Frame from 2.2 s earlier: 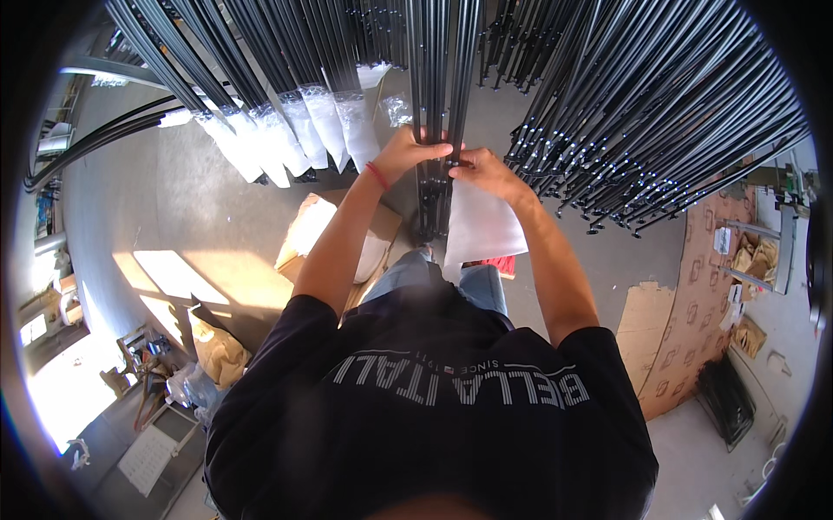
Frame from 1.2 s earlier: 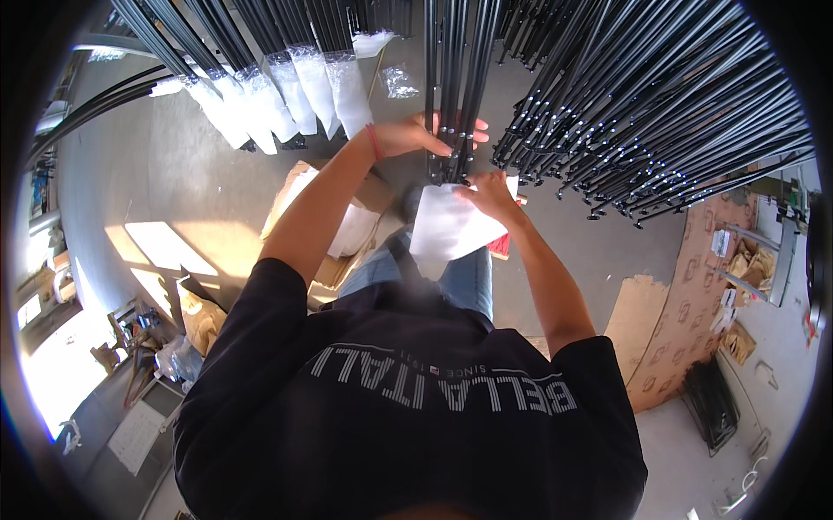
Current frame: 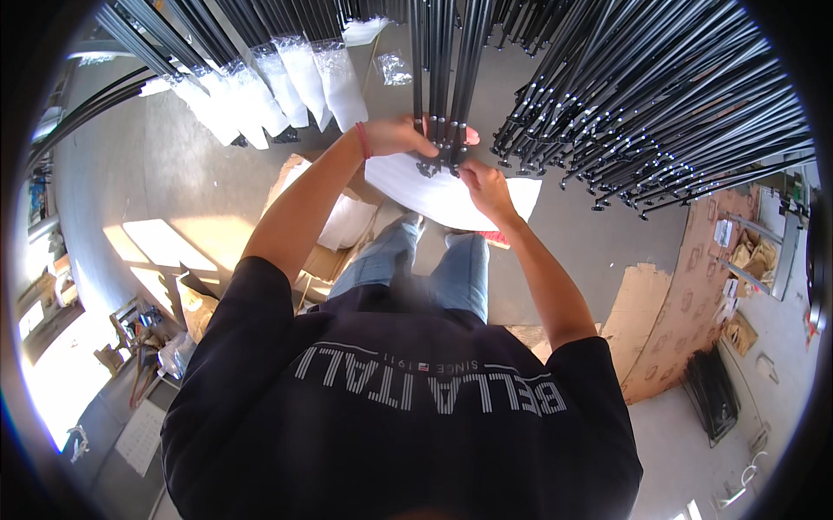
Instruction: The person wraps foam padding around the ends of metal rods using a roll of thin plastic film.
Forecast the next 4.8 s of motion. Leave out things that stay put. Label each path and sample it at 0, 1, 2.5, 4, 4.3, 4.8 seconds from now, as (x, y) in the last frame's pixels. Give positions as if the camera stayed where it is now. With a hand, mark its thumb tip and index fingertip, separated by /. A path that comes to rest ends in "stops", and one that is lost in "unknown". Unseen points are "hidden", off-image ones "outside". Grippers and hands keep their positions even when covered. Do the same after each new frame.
bundle of black metal rods: (445, 84) (437, 97) (430, 97) (429, 85) (433, 87) (439, 85)
white foam sheet: (445, 195) (440, 215) (411, 223) (431, 218) stops
left hand: (433, 153)/(474, 133) (410, 184)/(435, 158) (397, 192)/(427, 170) (384, 194)/(429, 155) (397, 192)/(424, 163) (399, 173)/(408, 156)
right hand: (463, 172)/(464, 173) (460, 177)/(461, 166) (435, 189)/(434, 170) (452, 182)/(451, 182) (454, 175)/(451, 175) (461, 173)/(458, 172)

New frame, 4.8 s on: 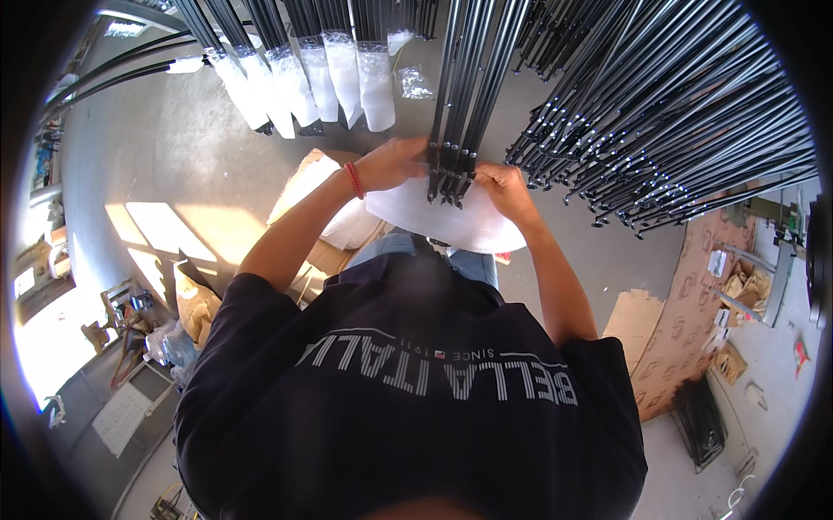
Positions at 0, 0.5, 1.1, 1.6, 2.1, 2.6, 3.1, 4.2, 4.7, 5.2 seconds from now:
bundle of black metal rods: (467, 96) (470, 88) (475, 72) (474, 63) (476, 59) (467, 54) (461, 52) (474, 63) stops
white foam sheet: (446, 217) (458, 209) (457, 203) (460, 205) (445, 189) (442, 190) (433, 189) (455, 197) (466, 197) (449, 190)
left hand: (425, 170)/(434, 156) (424, 154)/(443, 127) (420, 149)/(424, 141) (422, 142)/(418, 141) (407, 100)/(412, 98) (465, 126)/(470, 124) (450, 133)/(449, 123) (451, 156)/(458, 147) (453, 160)/(449, 147) (453, 159)/(447, 148)
right hand: (479, 177)/(476, 176) (483, 169)/(481, 166) (478, 155)/(479, 157) (480, 156)/(478, 160) (478, 149)/(475, 155) (475, 148)/(472, 156) (451, 152)/(448, 136) (480, 164)/(459, 144) (487, 177)/(492, 165) (462, 136)/(462, 131)

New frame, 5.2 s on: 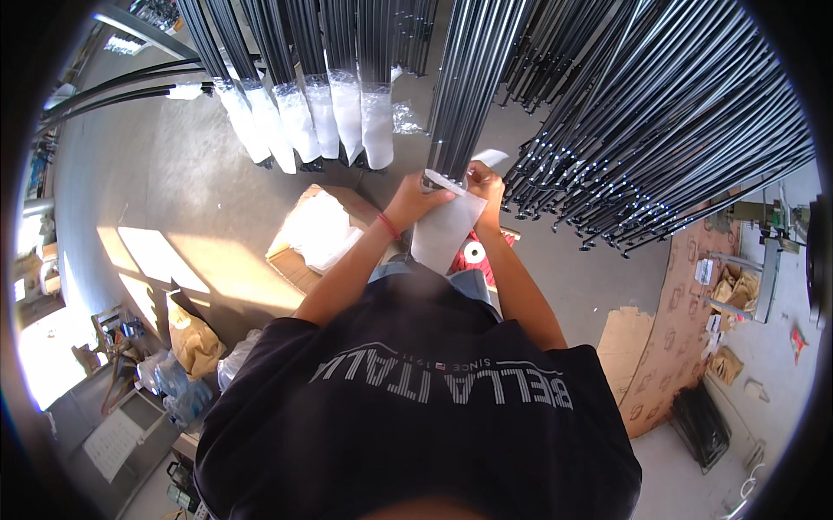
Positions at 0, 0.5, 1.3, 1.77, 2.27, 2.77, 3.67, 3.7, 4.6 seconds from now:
bundle of black metal rods: (463, 104) (462, 106) (458, 117) (458, 121) (458, 120) (452, 111) (453, 111) (453, 110) (460, 107)
white foam sheet: (446, 224) (452, 214) (467, 205) (465, 213) (464, 214) (454, 209) (461, 198) (461, 197) (436, 217)
left hand: (450, 195)/(443, 184) (449, 191)/(435, 168) (434, 179)/(448, 175) (455, 188)/(454, 177) (455, 192)/(454, 180) (451, 179)/(444, 175) (452, 192)/(445, 178) (452, 191)/(446, 177) (411, 163)/(405, 146)
right hand: (457, 173)/(456, 168) (478, 198)/(458, 172) (468, 222)/(464, 223) (467, 187)/(470, 187) (471, 180)/(474, 182) (462, 222)/(465, 207) (459, 218)/(468, 210) (452, 221)/(464, 209) (437, 211)/(438, 183)

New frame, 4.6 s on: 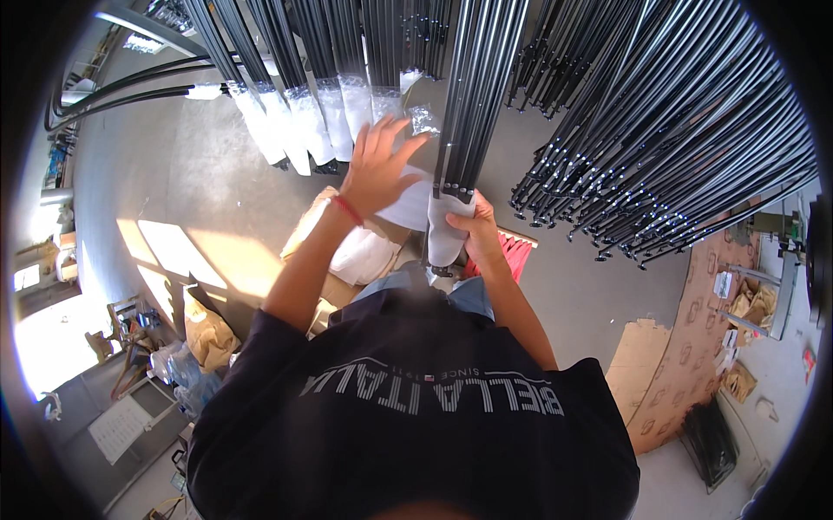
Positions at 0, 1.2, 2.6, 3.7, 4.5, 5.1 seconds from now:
white foam sheet: (445, 224) (478, 232) (458, 224) (459, 220) (452, 221) (452, 220)
left hand: (419, 167)/(414, 151) (466, 197)/(458, 175) (457, 196)/(451, 169) (466, 190)/(461, 172) (443, 192)/(447, 183) (457, 179)/(458, 175)
right hand: (446, 217)/(447, 189) (486, 212)/(465, 199) (452, 186)/(443, 178) (449, 232)/(460, 212) (454, 221)/(447, 205) (439, 229)/(448, 200)

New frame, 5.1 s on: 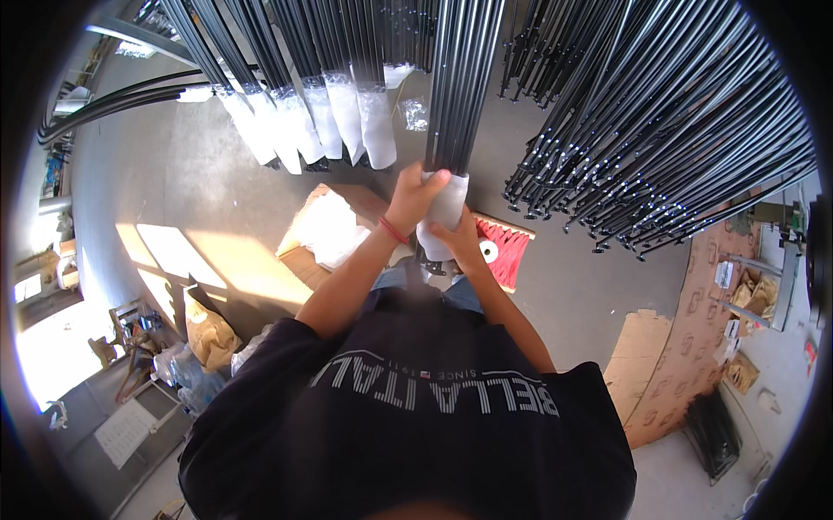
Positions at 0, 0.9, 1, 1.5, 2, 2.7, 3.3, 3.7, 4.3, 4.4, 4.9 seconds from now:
bundle of black metal rods: (456, 110) (449, 80) (443, 76) (438, 80) (465, 147) (324, 107) (451, 134) (458, 81) (489, 68) (498, 77) (498, 77)
white foam sheet: (442, 214) (442, 212) (443, 212) (438, 208) (441, 206) (401, 207) (439, 214) (441, 235) (461, 229) (460, 231) (455, 238)
roll of clear plastic film: (488, 251) (488, 251) (488, 251) (488, 251) (488, 251) (483, 245) (509, 249) (460, 200) (486, 192) (495, 198) (499, 208)
left hand: (445, 172)/(447, 168) (441, 191)/(439, 181) (441, 191)/(441, 182) (439, 187)/(435, 166) (439, 171)/(452, 167) (402, 162)/(420, 140) (428, 173)/(437, 180) (459, 171)/(461, 159) (475, 173)/(473, 173) (476, 173)/(478, 172) (469, 184)/(478, 179)
right hand: (429, 224)/(438, 194) (453, 207)/(461, 196) (454, 207)/(462, 194) (447, 202)/(453, 188) (445, 195)/(451, 176) (477, 241)/(493, 241) (520, 276)/(501, 230) (482, 191)/(500, 163) (525, 180)/(500, 169) (530, 187)/(505, 171) (529, 203)/(518, 167)

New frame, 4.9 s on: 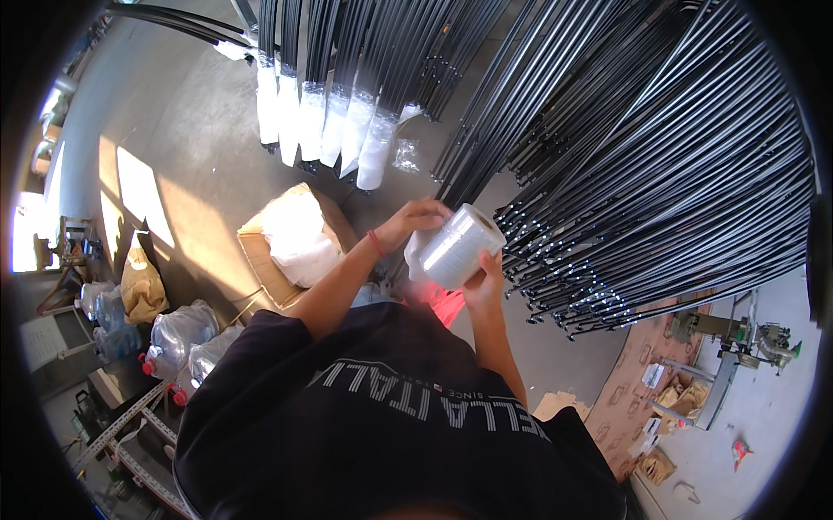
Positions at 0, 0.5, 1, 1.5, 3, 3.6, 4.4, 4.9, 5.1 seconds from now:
bundle of black metal rods: (492, 143) (492, 143) (492, 143) (502, 150) (512, 144) (499, 152) (510, 153) stops
white foam sheet: (415, 257) (415, 257) (415, 257) (431, 258) (436, 260) (427, 266) (434, 275) stops
roll of clear plastic film: (461, 247) (460, 254) (478, 249) (500, 257) (464, 191) (430, 185) (411, 202) stops
left hand: (440, 224)/(448, 223) (445, 232)/(445, 227) (441, 213)/(440, 214) (433, 200)/(432, 205) (447, 221)/(449, 228) (435, 227)/(438, 225) (438, 235)/(416, 207) (395, 215)/(422, 204) (395, 211)/(426, 202)
right hand: (485, 254)/(484, 224) (485, 259)/(482, 232) (491, 250)/(503, 232) (491, 241)/(537, 245) (476, 218)/(485, 186) (466, 184)/(451, 180) (457, 186)/(437, 181) (495, 215)/(459, 204) (443, 234)/(448, 222)

